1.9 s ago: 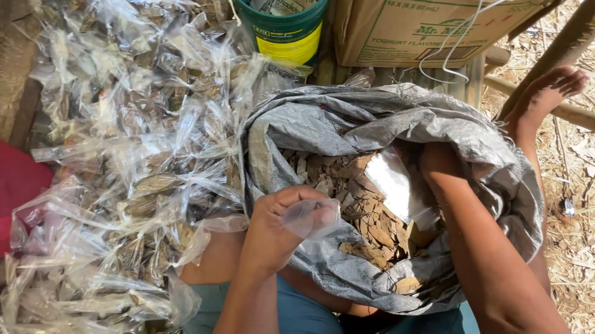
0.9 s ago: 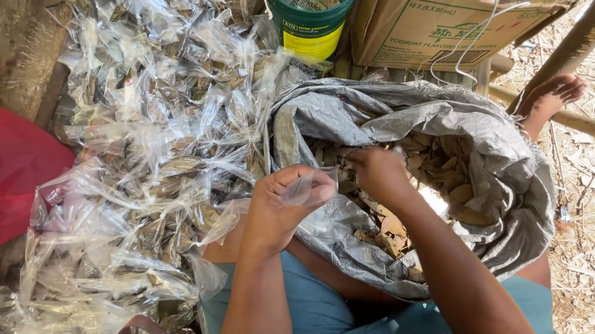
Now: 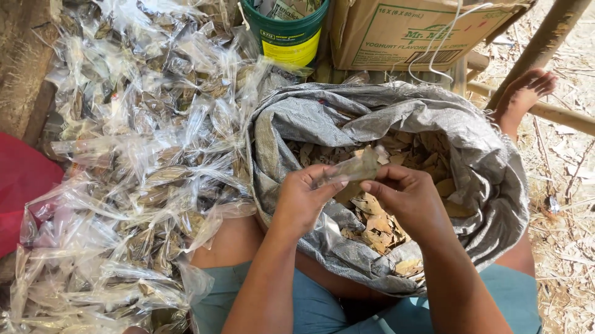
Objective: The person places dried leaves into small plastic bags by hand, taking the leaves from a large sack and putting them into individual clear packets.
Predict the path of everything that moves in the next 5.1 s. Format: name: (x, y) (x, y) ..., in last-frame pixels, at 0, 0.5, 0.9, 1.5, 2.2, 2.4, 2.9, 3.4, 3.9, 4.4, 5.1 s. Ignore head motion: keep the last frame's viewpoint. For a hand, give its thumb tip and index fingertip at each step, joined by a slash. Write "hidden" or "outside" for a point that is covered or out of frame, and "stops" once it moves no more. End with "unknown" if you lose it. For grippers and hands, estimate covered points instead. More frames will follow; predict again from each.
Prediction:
small clear plastic bag: (337, 176) (329, 168) (329, 171) (336, 176) (316, 163) (345, 178) (352, 195) (371, 201) (372, 207) (356, 190) (360, 191)
olive-brown dried leaves: (361, 171) (375, 189) (377, 188) (386, 194) (380, 203) (376, 212) (388, 191) (436, 205) (382, 206) (352, 191) hidden
left hand: (346, 183)/(345, 171) (344, 169)/(342, 167) (332, 174)/(337, 165) (350, 182)/(352, 173) (328, 177)/(328, 169) (351, 193)/(354, 184) (376, 202)/(373, 190) (388, 218)/(385, 211) (392, 232)/(380, 228) (375, 210)/(372, 197) (377, 205)/(370, 200)
right hand: (362, 185)/(364, 180) (383, 186)/(382, 186) (382, 189)/(384, 181) (398, 187)/(395, 185) (386, 201)/(388, 195) (380, 203)/(381, 198) (390, 194)/(389, 190) (452, 208)/(459, 204) (413, 213)/(417, 187) (374, 213)/(375, 201) (387, 188)/(387, 180)

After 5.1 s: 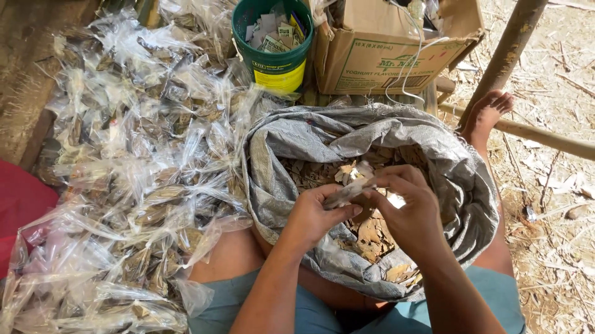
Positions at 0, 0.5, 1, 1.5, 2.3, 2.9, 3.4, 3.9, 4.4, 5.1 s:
small clear plastic bag: (346, 195) (355, 202) (353, 204) (362, 206) (313, 225) (348, 210) (361, 209) (349, 217) (369, 201) (144, 222)
dried brown leaf: (366, 187) (386, 192) (352, 205) hidden hidden hidden hidden hidden hidden hidden
left hand: (362, 206)/(355, 203) (366, 224)/(364, 218) (368, 229)/(372, 211) (377, 221)/(373, 185) (306, 165)/(340, 193) (341, 181)/(349, 180) (372, 217)/(368, 211) (358, 198)/(365, 186) (366, 198)/(372, 208) (349, 191)/(356, 188)
right hand: (369, 191)/(369, 184) (400, 190)/(402, 184) (371, 203)/(362, 190) (384, 210)/(376, 195) (353, 221)/(345, 225) (350, 206)/(340, 213) (370, 199)/(362, 197) (371, 191)/(367, 187) (415, 159)/(415, 164) (408, 193)/(404, 199)

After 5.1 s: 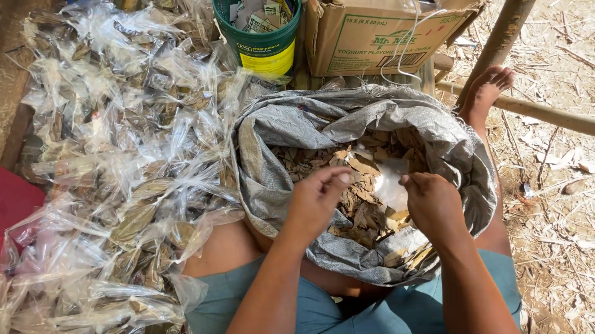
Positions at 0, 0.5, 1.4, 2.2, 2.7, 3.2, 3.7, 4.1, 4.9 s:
small clear plastic bag: (392, 186) (380, 209) (332, 213) (357, 222) (376, 275) (373, 268) (336, 165) (357, 187) (360, 178)
left hand: (344, 180)/(352, 177) (374, 207)/(383, 201) (338, 178)/(349, 179) (373, 227)/(375, 225) (380, 279)/(397, 273) (371, 250)/(381, 250) (338, 178)/(334, 152) (354, 192)/(355, 187) (370, 185)/(361, 189)
right hand: (406, 179)/(403, 185) (392, 216)/(379, 214) (343, 267)/(342, 271) (373, 221)/(379, 220) (447, 265)/(438, 291) (449, 148)/(470, 144) (341, 176)/(338, 171) (363, 187)/(361, 182) (551, 152)/(544, 135)

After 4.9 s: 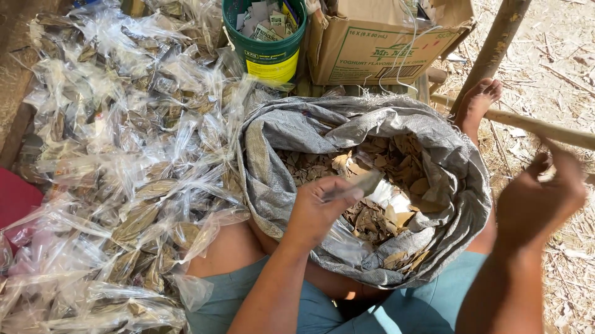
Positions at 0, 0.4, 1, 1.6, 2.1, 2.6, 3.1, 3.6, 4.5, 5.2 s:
small clear plastic bag: (353, 187) (362, 198) (374, 231) (380, 250) (374, 241) (385, 245) (383, 254) (363, 230) (344, 176) (338, 175)
long olive dried leaf: hidden hidden hidden (441, 289) (398, 244) (447, 246) (435, 272) hidden hidden hidden
left hand: (363, 195)/(354, 199) (378, 213)/(376, 204) (379, 238)/(380, 224) (387, 241)/(391, 233) (386, 250)/(389, 236) (383, 253)/(394, 237) (391, 252)/(395, 240) (379, 244)/(379, 234) (373, 190)/(361, 176) (359, 187)/(353, 176)
right hand: (530, 165)/(523, 150) (397, 198)/(395, 195) (390, 224)/(386, 205) (492, 314)/(472, 287) (422, 255)/(409, 242) (486, 249)/(475, 238) (455, 282)/(457, 269) (404, 169)/(403, 166) (374, 195)/(375, 180) (375, 190)/(375, 181)

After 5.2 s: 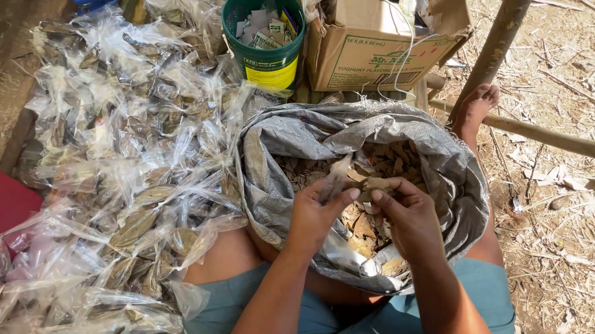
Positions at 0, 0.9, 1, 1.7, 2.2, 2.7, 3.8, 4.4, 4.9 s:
small clear plastic bag: (335, 182) (342, 190) (346, 192) (369, 261) (357, 233) (368, 234) (360, 229) (323, 216) (335, 189)
small bunch of dried leaves: (372, 187) (375, 202) (378, 204) (459, 278) (400, 230) (377, 235) hidden hidden hidden
left hand: (356, 194)/(350, 183) (358, 203)/(358, 198) (361, 208)/(358, 203) (375, 260)/(380, 247) (375, 251)/(375, 240) (378, 257)/(377, 247) (375, 231)/(369, 247) (354, 178)/(388, 174) (359, 202)/(365, 229)
right hand: (372, 196)/(372, 188) (365, 212)/(364, 210) (367, 215)/(365, 211) (463, 287)/(444, 269) (416, 254)/(416, 211) (405, 237)/(409, 212) (366, 237)/(361, 233) (371, 212)/(374, 198) (362, 218)/(360, 192)

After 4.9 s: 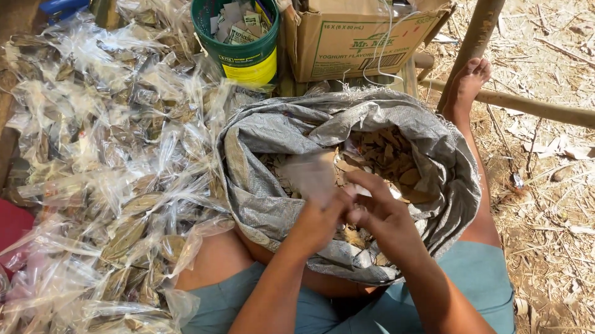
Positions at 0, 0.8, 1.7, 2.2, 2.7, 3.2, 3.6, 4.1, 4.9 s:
small clear plastic bag: (318, 184) (331, 201) (341, 210) (355, 191) (167, 225) hidden hidden hidden hidden
small clear plastic bag: hidden hidden hidden hidden (367, 189) (351, 212) (347, 210) (351, 186) (320, 204)
left hand: (342, 195)/(351, 222) (319, 172)/(319, 161) (344, 197)/(351, 187) (349, 188)/(358, 195) (187, 179)/(226, 191) (352, 188)/(362, 188) (356, 212)/(365, 208) (300, 180)/(327, 200) (333, 210)/(334, 211)
right hand: (346, 211)/(344, 185) (325, 230)/(317, 240) (356, 205)/(351, 205) (369, 174)/(368, 180) (368, 188)/(376, 185) (361, 226)/(360, 227) (349, 215)/(349, 193) (378, 186)/(379, 189) (327, 198)/(333, 201)

